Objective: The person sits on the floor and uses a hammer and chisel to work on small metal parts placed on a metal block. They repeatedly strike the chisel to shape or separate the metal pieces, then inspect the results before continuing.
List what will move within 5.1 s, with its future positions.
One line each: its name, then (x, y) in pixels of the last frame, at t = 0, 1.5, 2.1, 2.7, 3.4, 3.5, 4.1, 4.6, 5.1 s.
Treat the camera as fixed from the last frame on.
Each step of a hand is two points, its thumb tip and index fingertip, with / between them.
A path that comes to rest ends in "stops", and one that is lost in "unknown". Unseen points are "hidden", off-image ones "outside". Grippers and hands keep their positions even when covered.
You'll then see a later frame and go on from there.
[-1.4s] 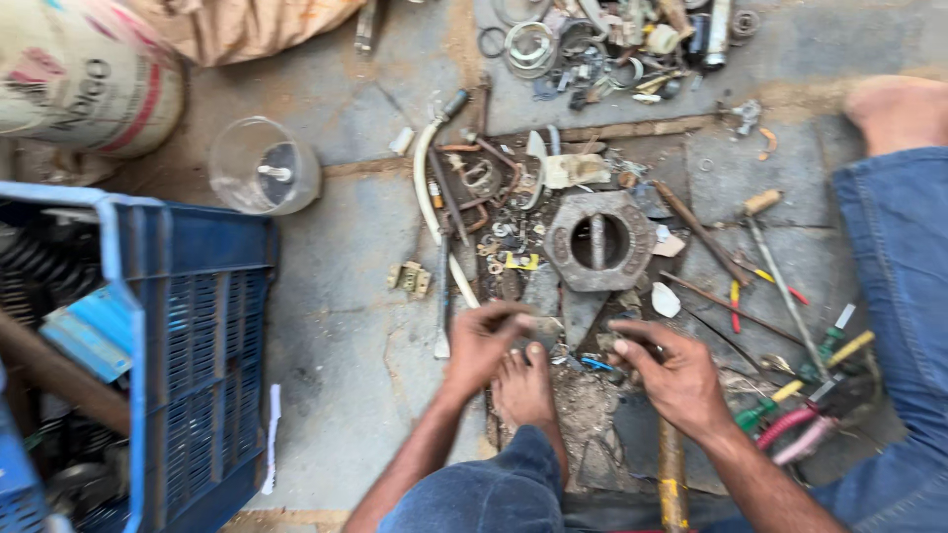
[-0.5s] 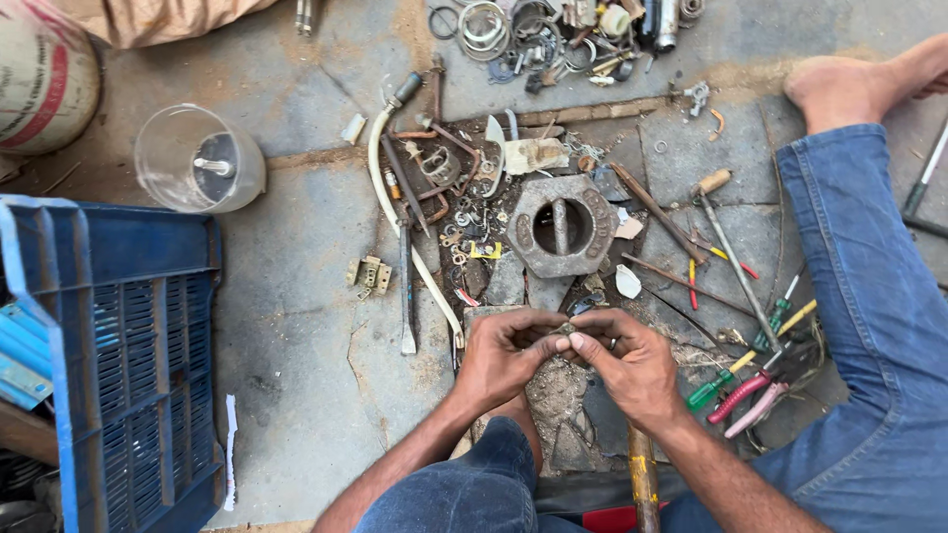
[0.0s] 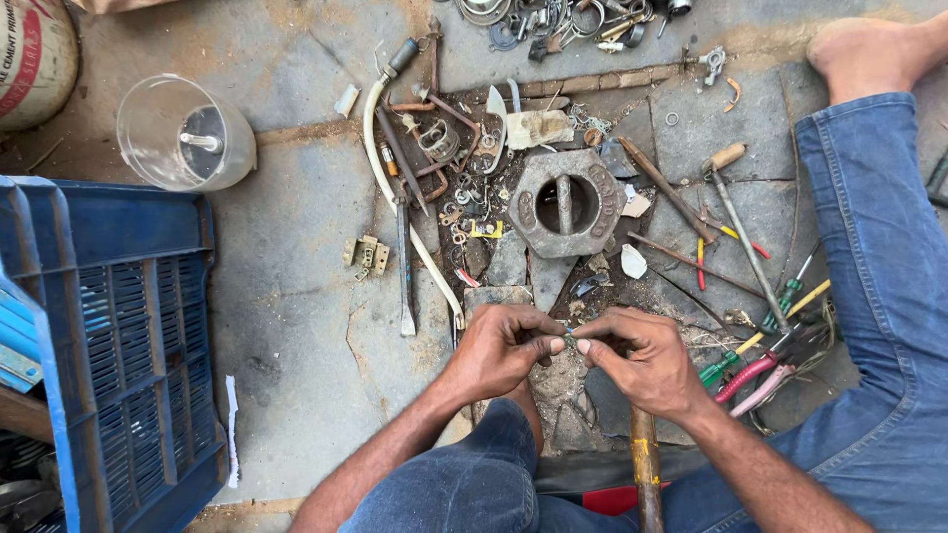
small flat metal contact piece: (570, 338) (576, 330) (535, 271) (532, 242) (525, 226) (529, 230) hidden hidden hidden
left hand: (558, 346)/(563, 334) (557, 331)/(566, 319) (526, 260)/(526, 251) (520, 233)/(520, 226) (522, 223)/(520, 215) (512, 225)/(515, 217) (435, 292)/(396, 273) (508, 235)/(479, 201) (648, 277)/(631, 234)
right hand: (584, 346)/(576, 337) (603, 334)/(597, 325) (544, 284)/(543, 270) (544, 262)/(543, 251) (554, 265)/(562, 253) (579, 279)/(586, 268) (645, 321)/(644, 283) outside outside

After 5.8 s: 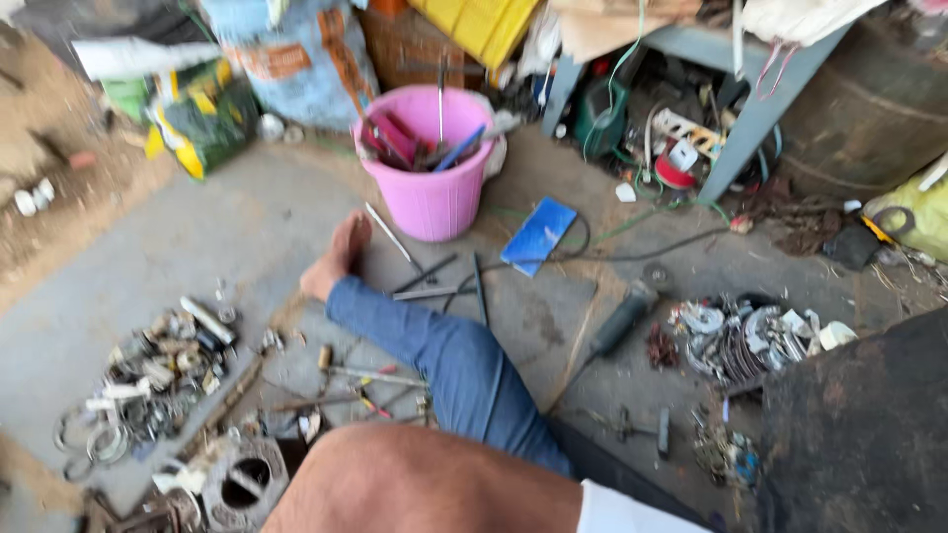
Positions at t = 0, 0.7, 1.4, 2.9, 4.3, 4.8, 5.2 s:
left hand: (185, 461)/(179, 453) outside/(12, 525) outside outside outside stops
right hand: (297, 208)/(310, 198) outside (327, 469)/(324, 448) (378, 499)/(385, 477) (377, 510)/(384, 486) (380, 509)/(386, 485) (390, 532)/(423, 513)

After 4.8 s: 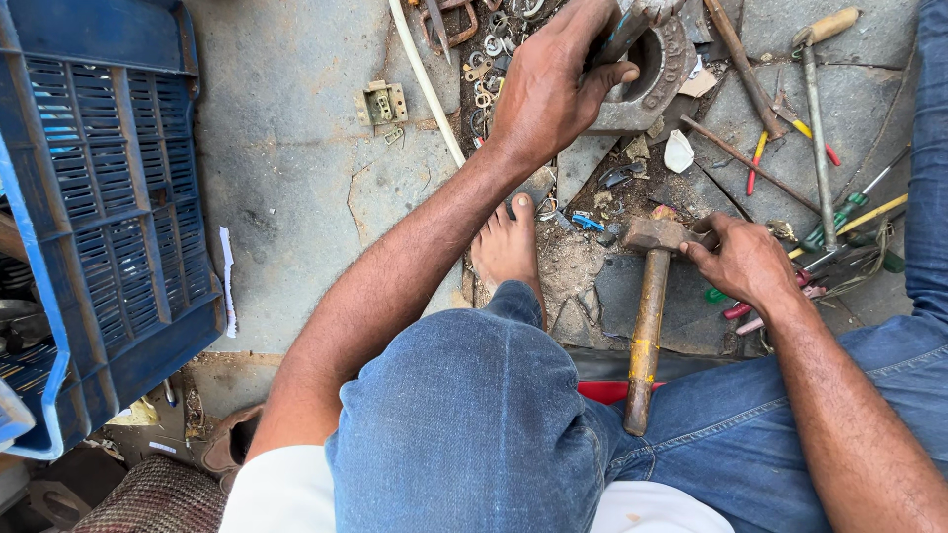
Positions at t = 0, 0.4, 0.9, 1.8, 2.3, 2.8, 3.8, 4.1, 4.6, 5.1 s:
wooden-handled hammer with yellow tape: (649, 305) (649, 305) (675, 290) (754, 137) (705, 269) (661, 262) (633, 232) stops
steel chisel with mushroomed head: (624, 36) (616, 34) (624, 19) (587, 49) (479, 73) (460, 142) (441, 151) (449, 146) (476, 97) (497, 23)
left hand: (633, 73)/(618, 4) (628, 72)/(611, 8) (626, 72)/(593, 34) (556, 86)/(565, 41) (487, 94)/(481, 85) (469, 116)/(471, 125) (451, 134)/(453, 139) (461, 130)/(463, 133) (479, 88)/(485, 78) (523, 40)/(512, 10)
right hand: (685, 250)/(705, 234) (660, 268)/(684, 285) (653, 272)/(655, 279) (715, 170)/(793, 37) (692, 247)/(688, 245) (646, 245)/(681, 229) (575, 129)/(574, 119) (601, 84)/(567, 83) (593, 91)/(584, 69) (592, 80)/(567, 50)

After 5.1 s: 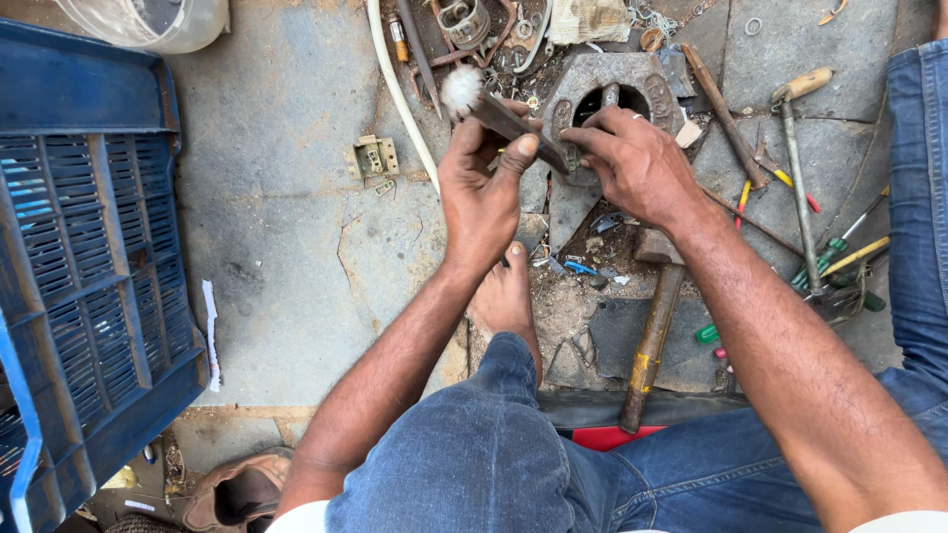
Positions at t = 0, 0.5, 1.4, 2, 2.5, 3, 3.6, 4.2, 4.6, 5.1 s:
wooden-handled hammer with yellow tape: (656, 318) (656, 318) (656, 318) (656, 318) (656, 318) (656, 318) (704, 352) (762, 399) (743, 362) (732, 343)
steel chisel with mushroomed head: (507, 124) (565, 133) (665, 140) (656, 143) (644, 146) (636, 169) (632, 175) (625, 182) (609, 182) (602, 172)
left hand: (533, 142)/(521, 112) (589, 151)/(579, 116) (563, 152)/(580, 146) (564, 154)/(582, 145) (625, 207)/(638, 115) (641, 188)/(673, 117) (616, 179)/(660, 133) (615, 186)/(663, 148) (612, 187)/(658, 143) (616, 178)/(649, 148)
right hand: (593, 160)/(568, 133) (594, 172)/(583, 135) (611, 162)/(606, 145) (603, 162)/(598, 145) (619, 171)/(608, 151) (668, 246)/(709, 232) (690, 310)/(694, 312) (744, 341)/(821, 279) (750, 343)/(802, 277) (742, 340)/(792, 275)

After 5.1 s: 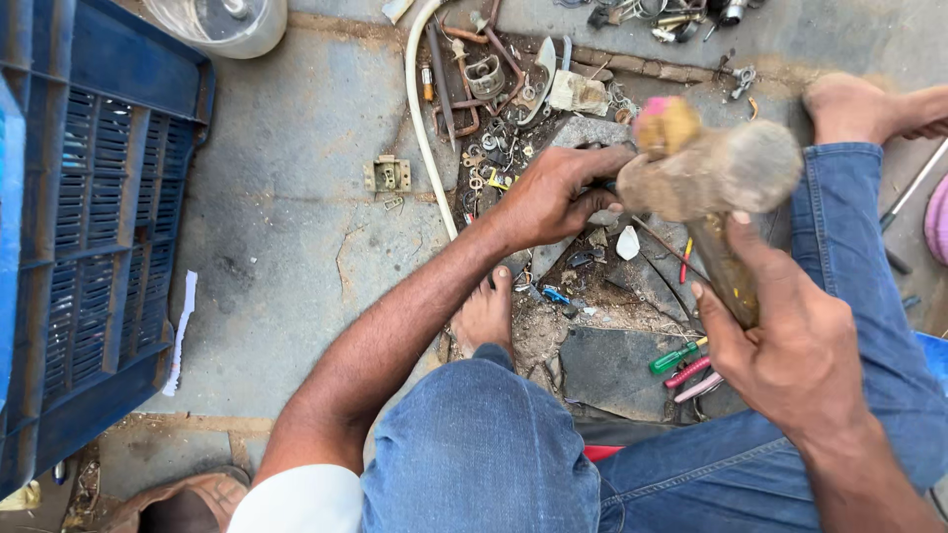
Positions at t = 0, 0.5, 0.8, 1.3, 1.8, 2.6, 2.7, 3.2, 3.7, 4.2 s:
wooden-handled hammer with yellow tape: (723, 259) (700, 338) (629, 365) (626, 354) stops
steel chisel with mushroomed head: (607, 185) (493, 138) (454, 203) (407, 279) (403, 283) (415, 267) (428, 258) (402, 267) stops
small flat metal contact piece: hidden hidden hidden hidden (549, 189) (657, 227) (696, 253) (834, 351) (926, 419) outside
left hand: (615, 193)/(642, 170) (525, 146)/(525, 116) (460, 198)/(460, 181) (451, 242)/(447, 219) (447, 244)/(440, 228) (453, 253)/(434, 228) (455, 248)/(432, 225) (720, 143)/(726, 80) (848, 211)/(836, 150) (790, 226)/(770, 179)
right hand: (712, 302)/(747, 244) (678, 332)/(700, 287) (617, 347)/(621, 340) (609, 264)/(618, 252) (557, 196)/(546, 173) (672, 230)/(665, 218) (710, 252)/(698, 236) (849, 371)/(849, 348) (943, 447)/(939, 413) outside

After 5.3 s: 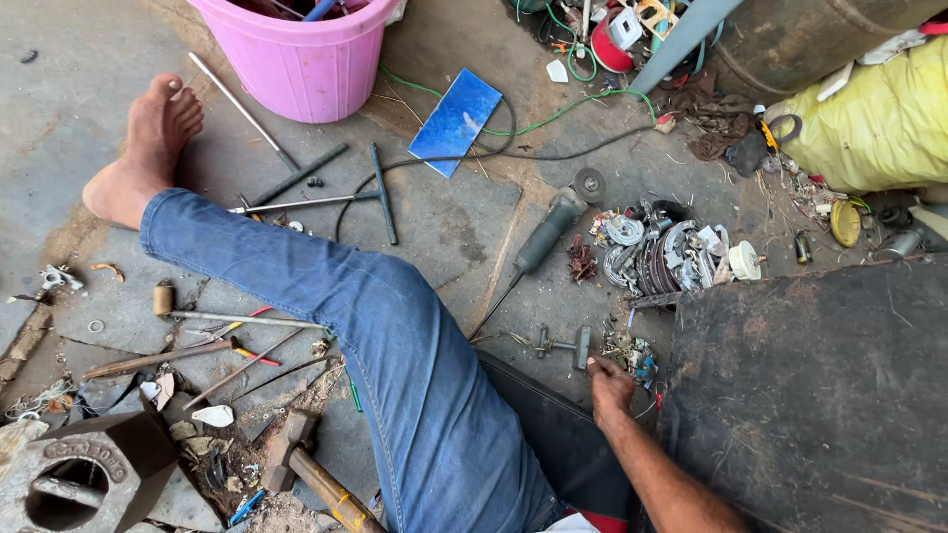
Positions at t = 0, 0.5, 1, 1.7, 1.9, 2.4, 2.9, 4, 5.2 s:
small flat metal contact piece: outside outside outside outside outside outside outside outside (189, 518)
left hand: (117, 148)/(196, 113) (114, 143)/(192, 112) (39, 397)/outside outside outside outside outside outside outside
right hand: (588, 355)/(591, 350) (615, 366)/(620, 363) (595, 327)/(597, 321) (312, 441)/(297, 427) (334, 421)/(309, 408) (318, 451)/(290, 436) outside outside outside

